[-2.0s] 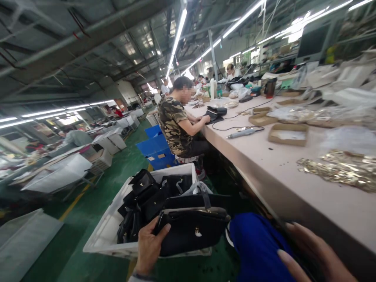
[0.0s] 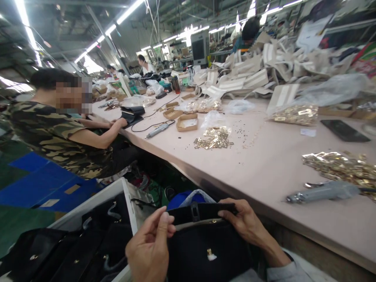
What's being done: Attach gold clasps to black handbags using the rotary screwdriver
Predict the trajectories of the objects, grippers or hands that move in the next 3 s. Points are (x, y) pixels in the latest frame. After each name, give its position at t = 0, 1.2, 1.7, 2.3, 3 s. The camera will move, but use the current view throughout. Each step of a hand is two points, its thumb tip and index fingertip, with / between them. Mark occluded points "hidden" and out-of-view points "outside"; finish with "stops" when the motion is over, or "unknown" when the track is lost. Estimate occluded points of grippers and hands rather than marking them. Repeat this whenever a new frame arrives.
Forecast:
black handbag: (207, 247) hidden hidden (226, 256) (208, 274)
gold clasp: hidden outside outside (286, 210) (201, 238)
right hand: (222, 212)/(219, 209) outside outside (290, 213)/(290, 207) (202, 229)/(201, 234)

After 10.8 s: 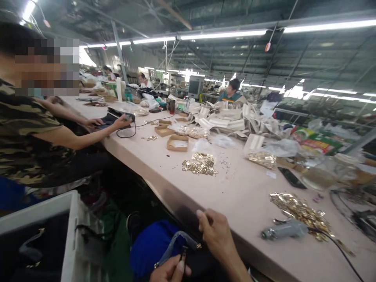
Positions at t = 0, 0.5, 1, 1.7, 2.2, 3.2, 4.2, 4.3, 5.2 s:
black handbag: hidden hidden (194, 274) outside outside outside outside stops
small gold clasp plate: hidden (214, 170) (203, 185) (201, 195) (203, 195) (178, 247) stops
right hand: (200, 210)/(203, 224) (217, 173)/(214, 170) (208, 185)/(207, 187) (206, 195)/(203, 195) (206, 197)/(205, 195) (178, 246)/(179, 246) (180, 246)/(179, 241) (181, 246)/(180, 241) (182, 248)/(180, 246)

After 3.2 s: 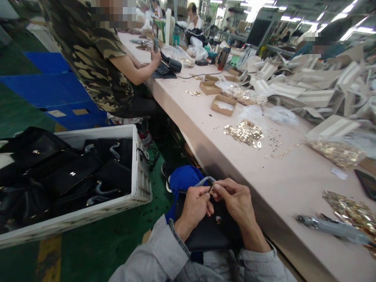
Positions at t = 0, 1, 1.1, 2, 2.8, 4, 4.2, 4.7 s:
left hand: (212, 196)/(220, 197) (213, 194)/(221, 196) (213, 193)/(222, 195) (213, 195)/(221, 195) (213, 194)/(221, 195) (217, 195)/(217, 206) stops
right hand: (215, 186)/(213, 186) (216, 187)/(214, 184) (216, 187)/(215, 184) (218, 188)/(216, 187) (217, 186)/(215, 185) (219, 193)/(212, 191) stops

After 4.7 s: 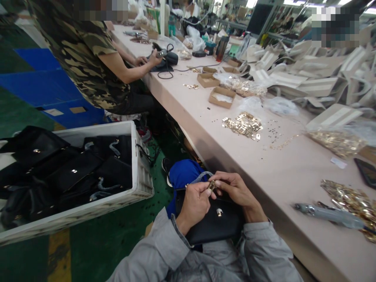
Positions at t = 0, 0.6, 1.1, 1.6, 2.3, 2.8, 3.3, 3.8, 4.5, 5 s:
black handbag: (214, 219) (216, 219) (216, 218) (216, 218) (216, 219) (216, 218) (217, 218) (218, 217) (220, 212) (222, 207)
gold clasp: (211, 186) (214, 187) (213, 188) (214, 188) (213, 188) (214, 189) (215, 189) (214, 186) (215, 178) (217, 173)
left hand: (213, 189)/(215, 198) (215, 190)/(217, 198) (211, 192)/(216, 197) (210, 196)/(217, 198) (213, 192)/(218, 198) (213, 191)/(221, 193) (214, 191)/(221, 194) (213, 189)/(219, 190) (217, 180)/(220, 182) (218, 175)/(221, 176)
right hand: (217, 184)/(211, 182) (218, 188)/(213, 186) (218, 186)/(212, 182) (218, 187)/(212, 182) (219, 188)/(213, 183) (220, 189)/(214, 183) (221, 188)/(215, 183) (221, 186)/(214, 183) (222, 177)/(215, 174) (223, 173)/(216, 169)

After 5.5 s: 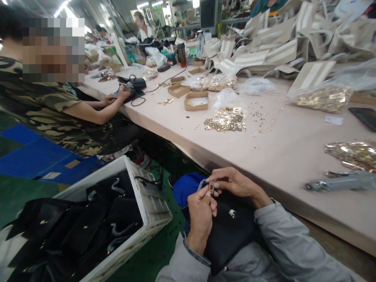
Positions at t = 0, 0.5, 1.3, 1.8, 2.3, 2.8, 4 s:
black handbag: (227, 227) (230, 231) (228, 230) (229, 229) (228, 230) (217, 257) (213, 264)
gold clasp: (211, 188) (211, 190) (210, 190) (212, 189) (208, 187) (188, 204) (195, 215)
left hand: (213, 192)/(218, 189) (214, 194)/(214, 189) (210, 196)/(209, 188) (212, 197)/(212, 187) (210, 195)/(209, 187) (189, 210)/(190, 204) (197, 217)/(202, 214)
right hand: (216, 186)/(208, 185) (215, 191)/(209, 189) (214, 190)/(210, 187) (215, 190)/(211, 188) (220, 193)/(218, 179) (209, 224)/(210, 209) (195, 206)/(199, 216)

